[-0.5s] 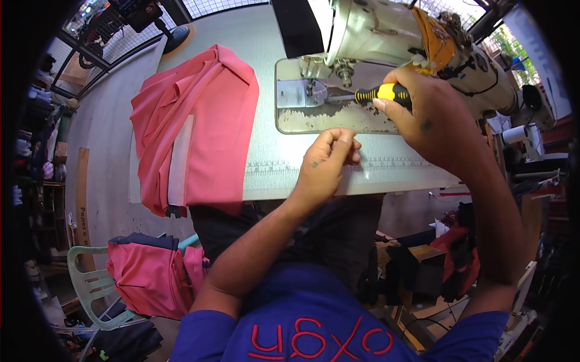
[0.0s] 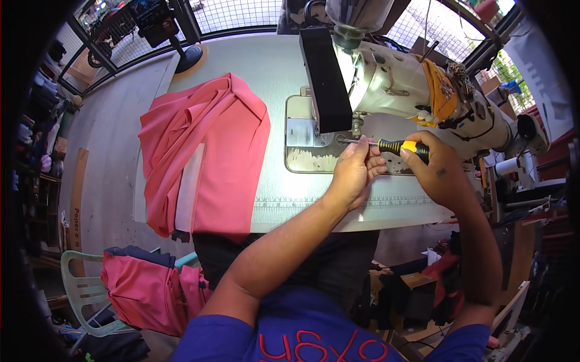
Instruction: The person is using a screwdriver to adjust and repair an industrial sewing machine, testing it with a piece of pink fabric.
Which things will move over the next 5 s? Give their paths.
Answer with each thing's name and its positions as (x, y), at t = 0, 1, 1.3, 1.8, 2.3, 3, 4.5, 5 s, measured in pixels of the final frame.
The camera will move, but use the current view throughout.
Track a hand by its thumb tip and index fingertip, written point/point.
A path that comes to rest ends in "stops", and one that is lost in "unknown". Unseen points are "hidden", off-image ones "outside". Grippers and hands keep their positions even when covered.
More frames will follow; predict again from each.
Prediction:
yellow and black screwdriver: (391, 147) (390, 140) (385, 138) (375, 145) (352, 142) (355, 143) (365, 141) (361, 140)
left hand: (362, 136)/(374, 144) (360, 135)/(372, 142) (355, 132)/(365, 139) (346, 144)/(357, 143) (346, 142)/(354, 142) (342, 141)/(354, 146) (318, 169)/(317, 146) (315, 167)/(314, 147)
right hand: (409, 155)/(412, 146) (403, 147)/(405, 139) (400, 147)/(404, 139) (390, 156)/(392, 139) (379, 150)/(386, 135) (382, 161)/(389, 140) (368, 154)/(383, 141) (363, 153)/(378, 141)

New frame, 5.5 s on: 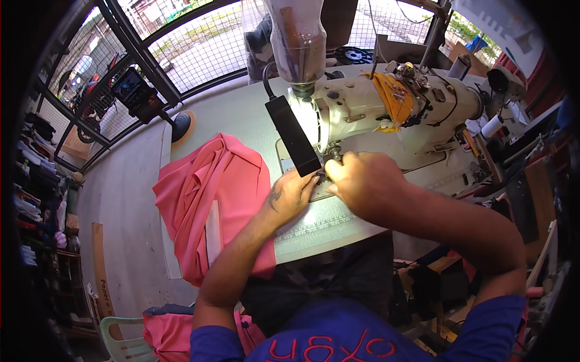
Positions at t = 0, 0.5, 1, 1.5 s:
right hand: (335, 187)/(343, 176) (330, 181)/(335, 183) (325, 177)/(335, 178) (327, 171)/(332, 164)

